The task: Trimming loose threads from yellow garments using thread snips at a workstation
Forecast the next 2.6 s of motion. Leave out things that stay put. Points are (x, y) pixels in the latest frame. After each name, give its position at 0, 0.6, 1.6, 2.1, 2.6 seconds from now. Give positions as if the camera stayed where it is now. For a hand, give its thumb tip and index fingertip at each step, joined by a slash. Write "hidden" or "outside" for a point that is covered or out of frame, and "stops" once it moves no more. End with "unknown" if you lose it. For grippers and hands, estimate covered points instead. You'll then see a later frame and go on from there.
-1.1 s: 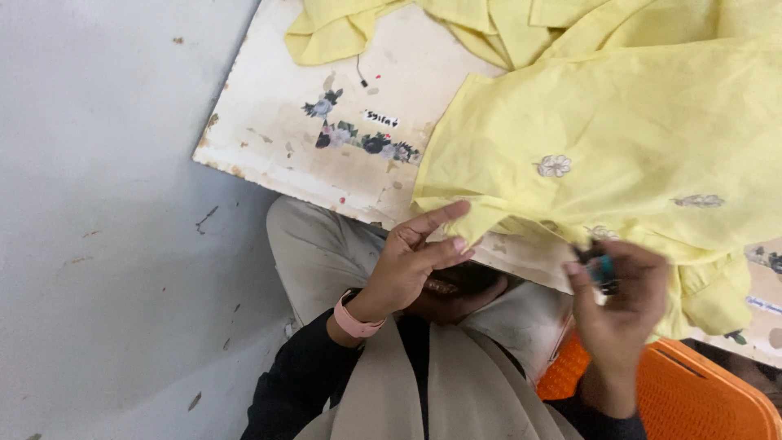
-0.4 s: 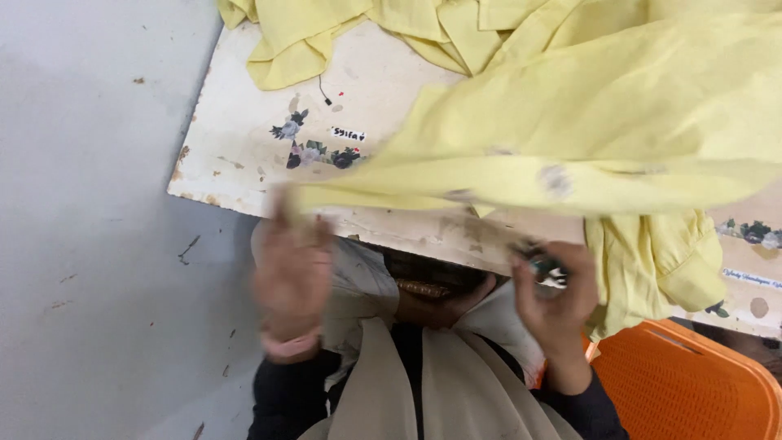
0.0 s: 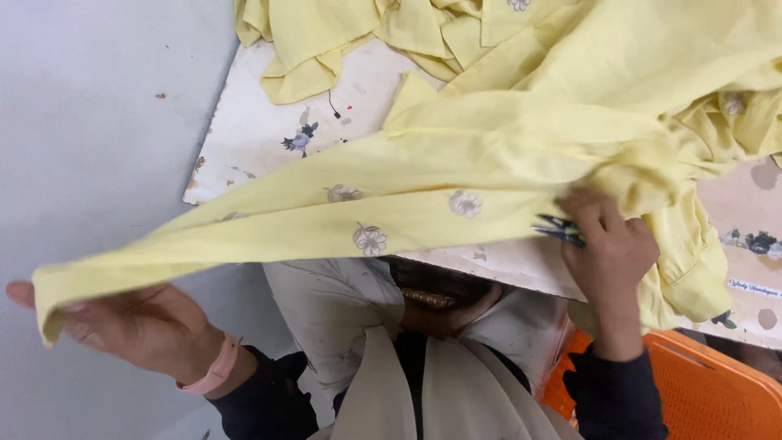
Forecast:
yellow garment with embroidered flowers: (501, 171) (514, 171) (488, 180) (584, 289) (698, 419)
black and teal thread snips: (562, 230) (641, 258) (548, 219) hidden hidden
left hand: (75, 303)/(14, 294) (243, 158)/(226, 198) (206, 146)/(202, 150) (204, 148)/(191, 147) (210, 150)/(197, 150)
right hand: (586, 221)/(566, 207) (607, 228)/(628, 248) (544, 217)/(566, 180) unknown

